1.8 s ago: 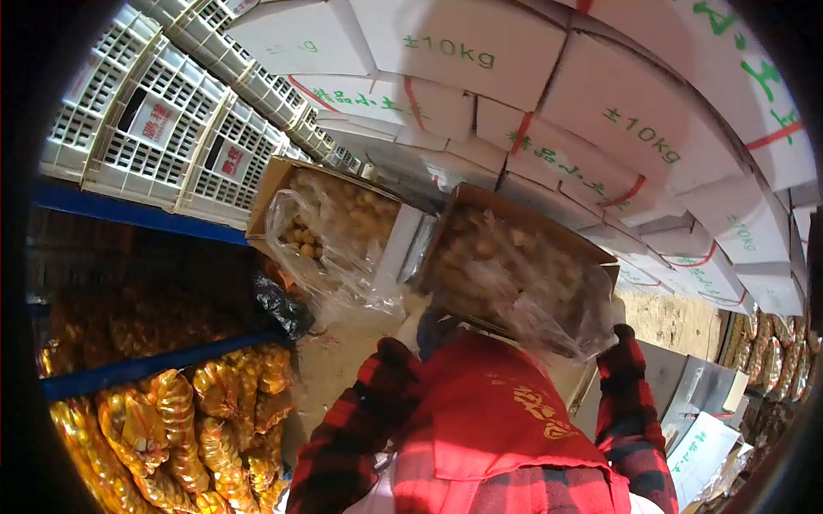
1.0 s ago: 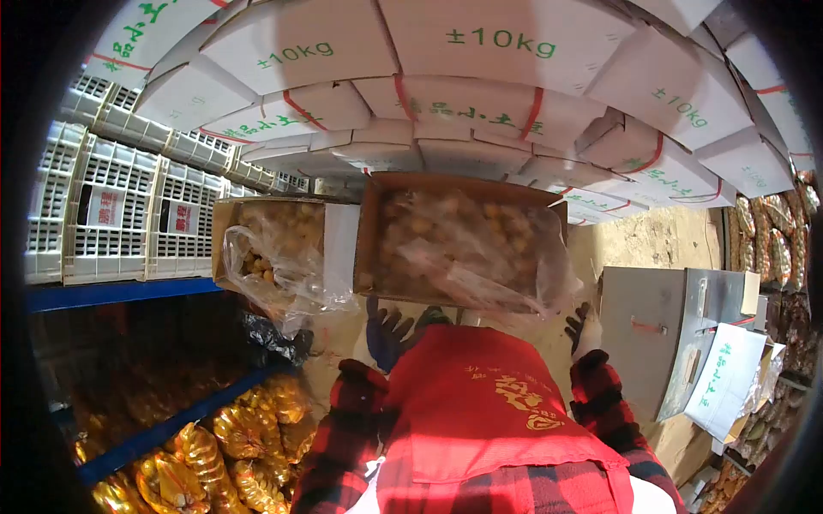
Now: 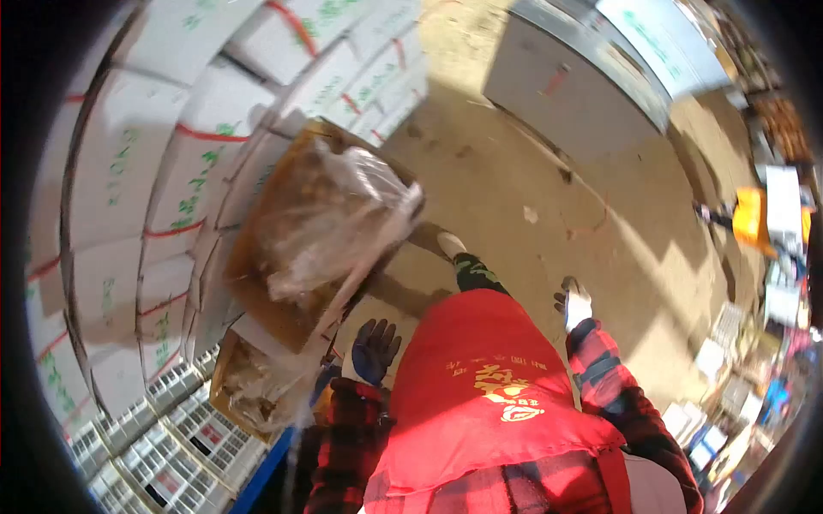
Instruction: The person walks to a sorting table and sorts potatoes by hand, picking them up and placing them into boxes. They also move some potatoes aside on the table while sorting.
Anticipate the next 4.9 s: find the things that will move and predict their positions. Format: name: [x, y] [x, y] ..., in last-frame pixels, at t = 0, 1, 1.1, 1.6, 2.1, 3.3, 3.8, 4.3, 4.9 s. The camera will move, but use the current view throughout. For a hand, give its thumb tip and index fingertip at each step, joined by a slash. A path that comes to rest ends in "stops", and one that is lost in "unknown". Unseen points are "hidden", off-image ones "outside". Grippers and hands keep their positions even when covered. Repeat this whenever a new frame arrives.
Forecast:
left hand: [362, 331]/[372, 320] [574, 357]/[572, 356] [592, 371]/[588, 360] [610, 361]/[605, 361] [651, 357]/[649, 357] [726, 397]/[724, 395] [736, 392]/[733, 390] [740, 386]/[739, 386] [745, 412]/[744, 409]
right hand: [569, 280]/[566, 276] [601, 432]/[598, 429] [608, 432]/[605, 431] [658, 411]/[654, 406] [660, 432]/[656, 430] [671, 446]/[668, 446] [712, 447]/[710, 446] [716, 438]/[713, 437] [729, 431]/[729, 430]

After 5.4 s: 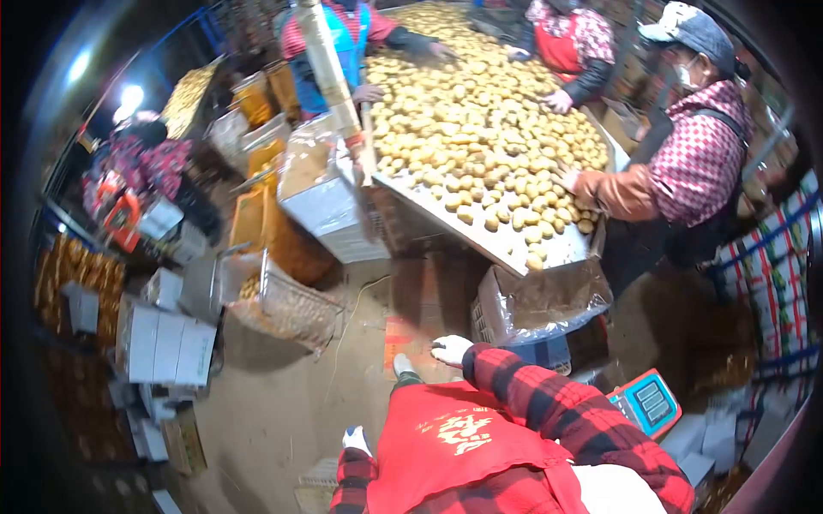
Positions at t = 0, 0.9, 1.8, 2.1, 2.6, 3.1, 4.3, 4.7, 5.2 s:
pale yellow oval potato: hidden [520, 235] [520, 235] [513, 224] [528, 220] hidden hidden hidden hidden
left hand: [358, 423]/[358, 425] [369, 291]/[370, 283] [414, 172]/[411, 157] [415, 170]/[412, 157] [417, 169]/[416, 154] [448, 177]/[445, 150] [475, 127]/[476, 114] [473, 142]/[481, 133] [473, 157]/[479, 163]
right hand: [434, 352]/[434, 348] [479, 289]/[490, 282] [463, 205]/[470, 192] [507, 224]/[518, 214] [519, 222]/[541, 220] [551, 229]/[540, 225] [485, 136]/[499, 133] [536, 138]/[543, 131] [530, 148]/[538, 146]

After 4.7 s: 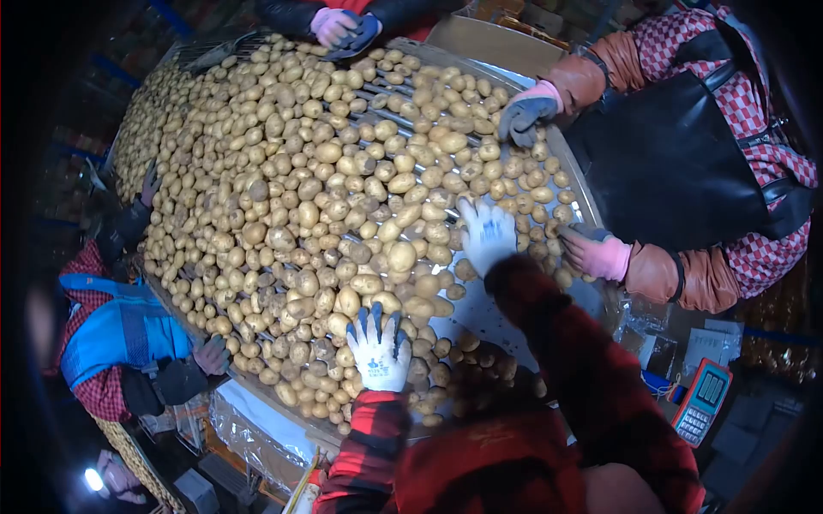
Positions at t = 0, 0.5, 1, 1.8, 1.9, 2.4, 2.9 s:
round tan potato: hidden hidden [379, 410] [361, 443] [357, 430] [351, 433] [368, 421]
round tan potato: hidden hidden hidden hidden [289, 331] [294, 334] [354, 399]
left hand: [403, 340]/[396, 314] [437, 376]/[443, 359] [403, 416]/[394, 389] [357, 430]/[354, 401] [349, 418]/[350, 389] [316, 403]/[339, 385] [335, 407]/[359, 383]
right hand: [464, 231]/[462, 205] [463, 243]/[464, 221] [349, 342]/[327, 321] [278, 266]/[272, 252] [297, 321]/[290, 306] [288, 331]/[285, 318] [368, 365]/[362, 351]

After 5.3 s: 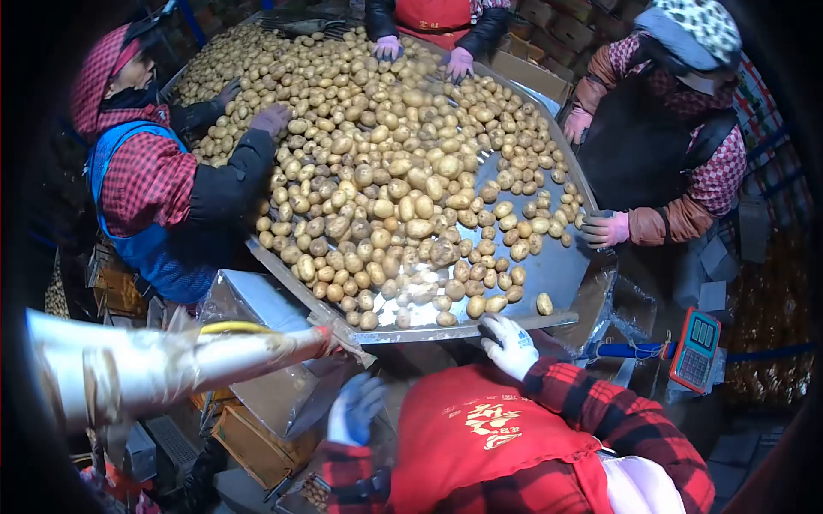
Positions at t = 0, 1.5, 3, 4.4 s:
left hand: [355, 392]/[367, 380] [407, 312]/[406, 307] [446, 321]/[440, 306] [501, 308]/[491, 284]
right hand: [484, 344]/[482, 321] [486, 293]/[485, 269] [485, 308]/[475, 288] [502, 243]/[505, 216]

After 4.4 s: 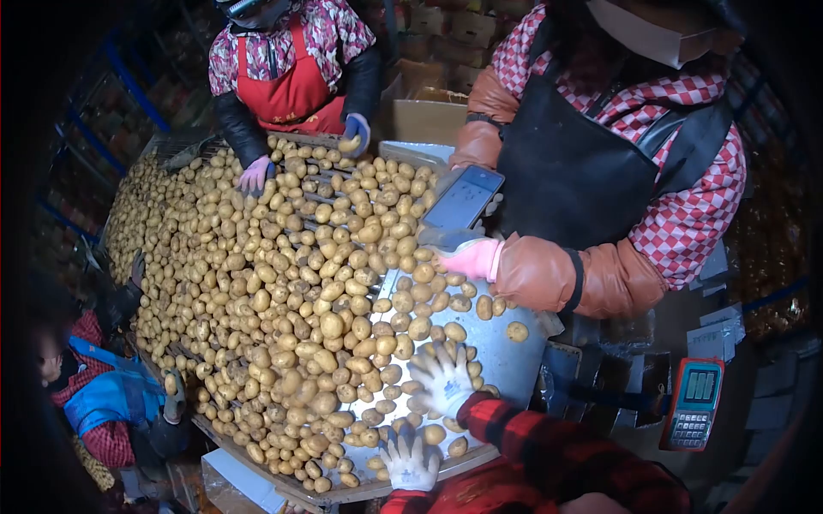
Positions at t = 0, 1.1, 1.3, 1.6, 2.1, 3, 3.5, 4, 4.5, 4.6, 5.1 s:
white cardboard box with clear plastic liner: hidden [533, 397] [535, 398] [536, 386] [546, 387] stops
left hand: [435, 458]/[418, 437] [423, 450]/[402, 426] [425, 447]/[405, 425] [439, 427]/[417, 406] [434, 470]/[423, 448] [421, 479]/[414, 466] [402, 496]/[395, 482] [422, 497]/[400, 471] [420, 498]/[400, 472] [419, 499]/[400, 473] [391, 509]/[384, 496]
right hand: [418, 394]/[414, 361] [530, 419]/[541, 414] [524, 442]/[527, 445] [520, 433]/[523, 435] [534, 444]/[544, 426] [480, 424]/[479, 402] [435, 456]/[426, 446] [326, 400]/[320, 368] [427, 453]/[414, 435] [433, 466]/[421, 448] [346, 461]/[325, 449]

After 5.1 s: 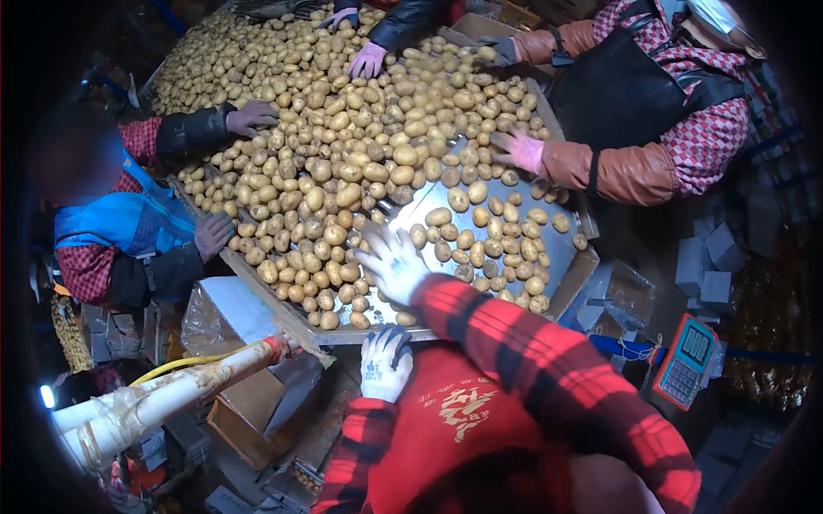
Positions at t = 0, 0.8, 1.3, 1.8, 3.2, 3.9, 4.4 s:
round yellow-brown potato: hidden [388, 317] [392, 319] [279, 418] hidden hidden hidden
brownish potato: hidden hidden hidden hidden hidden [376, 309] [380, 326]
left hand: [408, 354]/[406, 336] [370, 298]/[388, 293] [385, 292]/[399, 282] [277, 402]/[272, 389] [405, 305]/[399, 287] [356, 318]/[367, 302] [357, 328]/[376, 310]
right hand: [382, 281]/[366, 260] [404, 168]/[399, 146] [411, 250]/[406, 230] [459, 321]/[446, 309] [409, 285]/[411, 290] [361, 316]/[373, 317] [383, 302]/[383, 310]

